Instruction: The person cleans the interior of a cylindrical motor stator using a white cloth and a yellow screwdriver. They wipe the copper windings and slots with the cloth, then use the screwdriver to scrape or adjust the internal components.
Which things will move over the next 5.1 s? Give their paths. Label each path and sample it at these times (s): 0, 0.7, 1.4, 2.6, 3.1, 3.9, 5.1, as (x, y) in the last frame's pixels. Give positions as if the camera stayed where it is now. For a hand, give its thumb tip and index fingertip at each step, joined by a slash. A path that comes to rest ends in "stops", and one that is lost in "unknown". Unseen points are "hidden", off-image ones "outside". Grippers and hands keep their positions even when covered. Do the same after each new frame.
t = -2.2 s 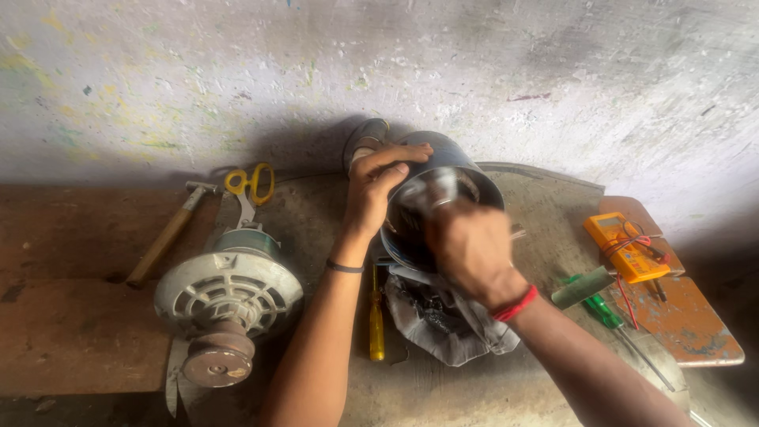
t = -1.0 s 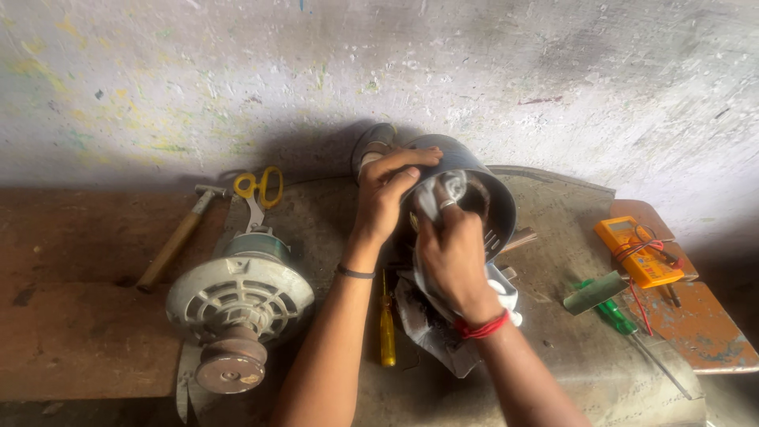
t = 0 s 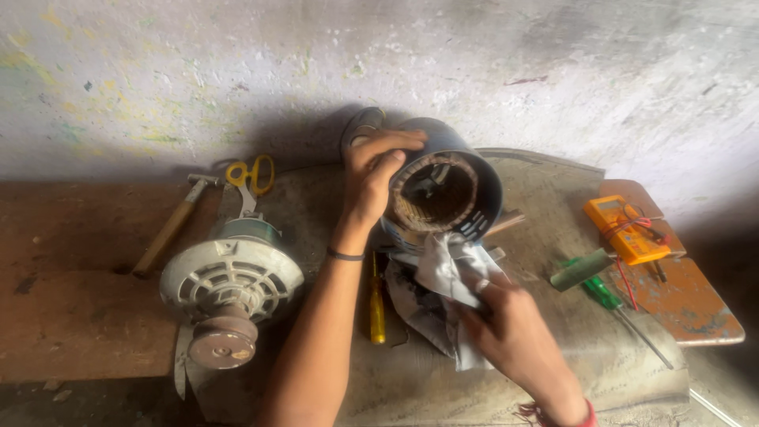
white cloth: (448, 285) (494, 300) (530, 326) (405, 242) (387, 259) (391, 245) (391, 253)
left hand: (400, 154)/(420, 146) (454, 304)/(466, 296) (369, 350)/(393, 354) (366, 157)/(376, 173) (382, 169)/(376, 176) (374, 174)/(372, 180) (376, 175)/(372, 179)
right hand: (455, 309)/(459, 296) (528, 344)/(536, 301) (649, 261)/(657, 244) (432, 191)/(436, 172) (418, 213)/(407, 196) (407, 203)/(422, 169) (403, 215)/(408, 185)

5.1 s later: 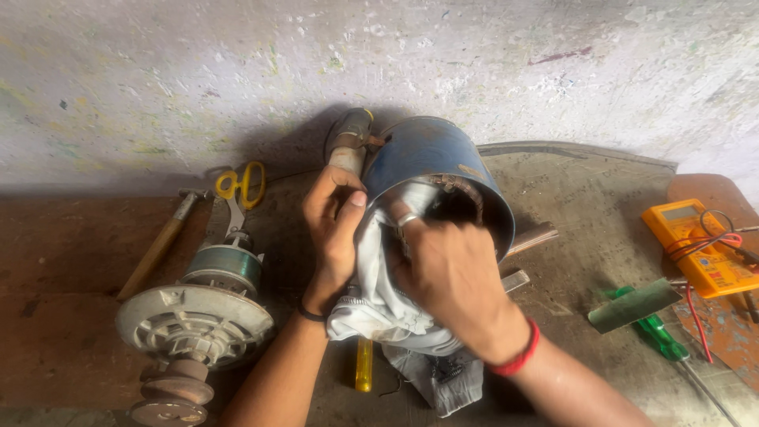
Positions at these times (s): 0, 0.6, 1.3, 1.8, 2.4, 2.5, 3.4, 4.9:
white cloth: (382, 291) (372, 294) (388, 290) (362, 288) (368, 295) (389, 292) (378, 292) (377, 294)
right hand: (398, 241)/(403, 204) (383, 256)/(388, 213) (418, 232)/(453, 174) (376, 270)/(390, 277) (389, 256)/(397, 216) (412, 237)/(439, 216) (399, 245)/(410, 177) (386, 243)/(401, 240)

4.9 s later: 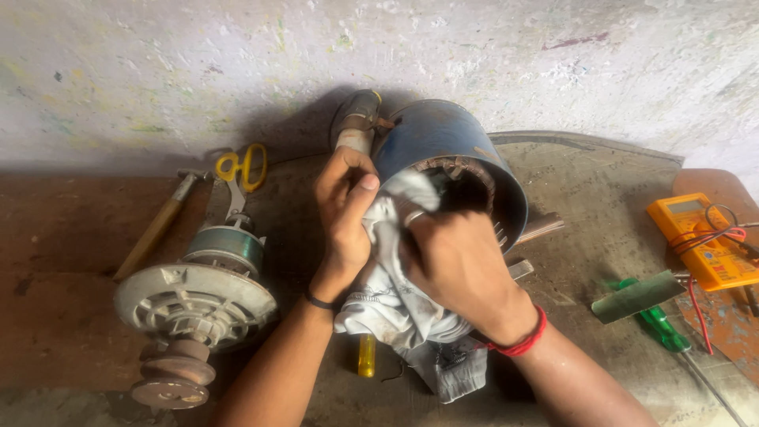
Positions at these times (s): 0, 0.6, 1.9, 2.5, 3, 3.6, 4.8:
white cloth: (387, 285) (409, 287) (379, 297) (405, 287) (382, 303) (385, 341) (400, 325)
blue cylindrical motor stator: (446, 178) (442, 179) (445, 180) (436, 178) (430, 188) (432, 197) (435, 196)
right hand: (397, 233)/(412, 230) (444, 211)/(482, 168) (390, 234)/(397, 186) (438, 249)/(467, 229) (396, 321)/(414, 281) (324, 280)/(400, 187) (364, 250)/(395, 207)

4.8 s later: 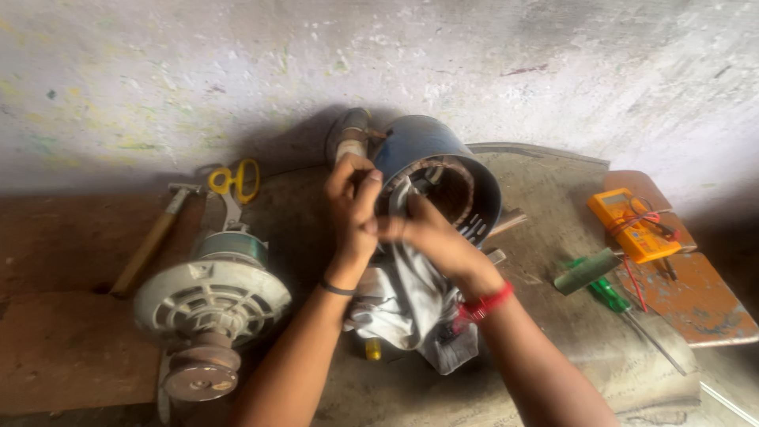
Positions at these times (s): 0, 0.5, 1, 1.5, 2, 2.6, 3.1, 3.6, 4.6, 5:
white cloth: (406, 297) (402, 297) (386, 297) (389, 302) (396, 298) (389, 301) (383, 300) (393, 303) (451, 337) (466, 330)
right hand: (375, 232)/(392, 200) (383, 285)/(426, 255) (372, 280)/(408, 221) (368, 267)/(417, 245) (374, 269)/(415, 227) (372, 277)/(414, 245) (372, 288)/(414, 272) (370, 238)/(396, 179) (516, 305)/(516, 283) (530, 303)/(529, 285)

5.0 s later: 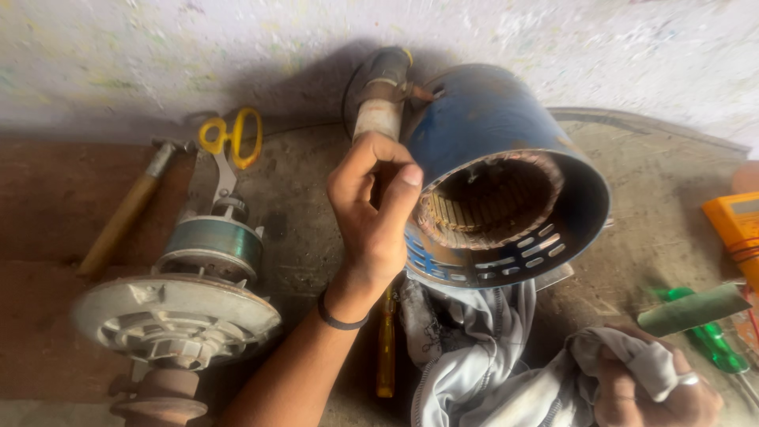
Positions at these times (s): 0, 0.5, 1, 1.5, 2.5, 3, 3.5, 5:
white cloth: (510, 380) (517, 385) (516, 388) (520, 380) (455, 413) (468, 423) outside (470, 404)
blue cylindrical motor stator: (498, 176) (506, 179) (508, 183) (508, 178) (500, 198) (504, 192) (503, 192) (509, 196)
right hand: (614, 369)/(616, 340) (626, 367)/(622, 344) (626, 356)/(620, 343) (628, 353)/(624, 336) (446, 279)/(445, 230) (456, 307)/(474, 249) (571, 262)/(579, 218) (482, 244)/(532, 169)

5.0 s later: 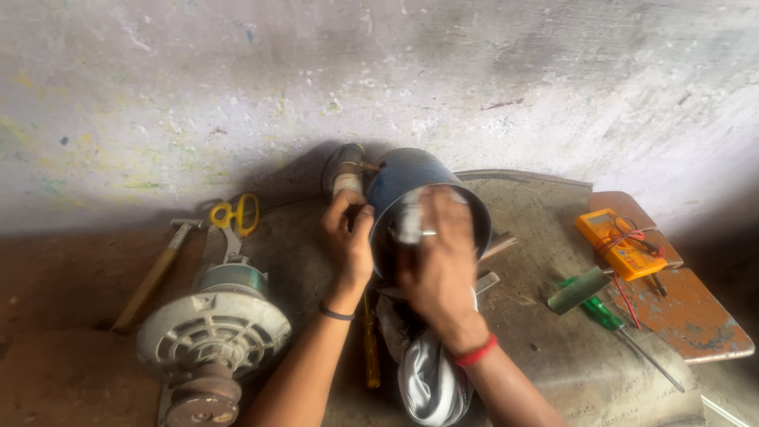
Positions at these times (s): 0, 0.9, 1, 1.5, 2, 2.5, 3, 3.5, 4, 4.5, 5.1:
white cloth: (427, 350) (422, 351) (422, 351) (420, 350) (428, 349) (439, 344) (427, 325) (441, 348) (426, 334) (430, 326) (445, 349)
left hand: (367, 209)/(367, 213) (365, 208)/(365, 212) (364, 208)/(366, 211) (368, 206)/(367, 211) (367, 207)/(366, 212) (368, 207)/(367, 213) (368, 206)/(366, 213) (368, 205)/(366, 213) (368, 204)/(368, 210) (367, 203)/(364, 211) (394, 197)/(393, 196)
right hand: (416, 245)/(432, 195) (416, 249)/(416, 197) (389, 269)/(387, 255) (404, 286)/(396, 276) (400, 238)/(398, 207) (472, 274)/(458, 244) (401, 290)/(400, 248) (504, 263)/(513, 257) (396, 257)/(389, 203) (443, 308)/(420, 298) (506, 332)/(513, 343)

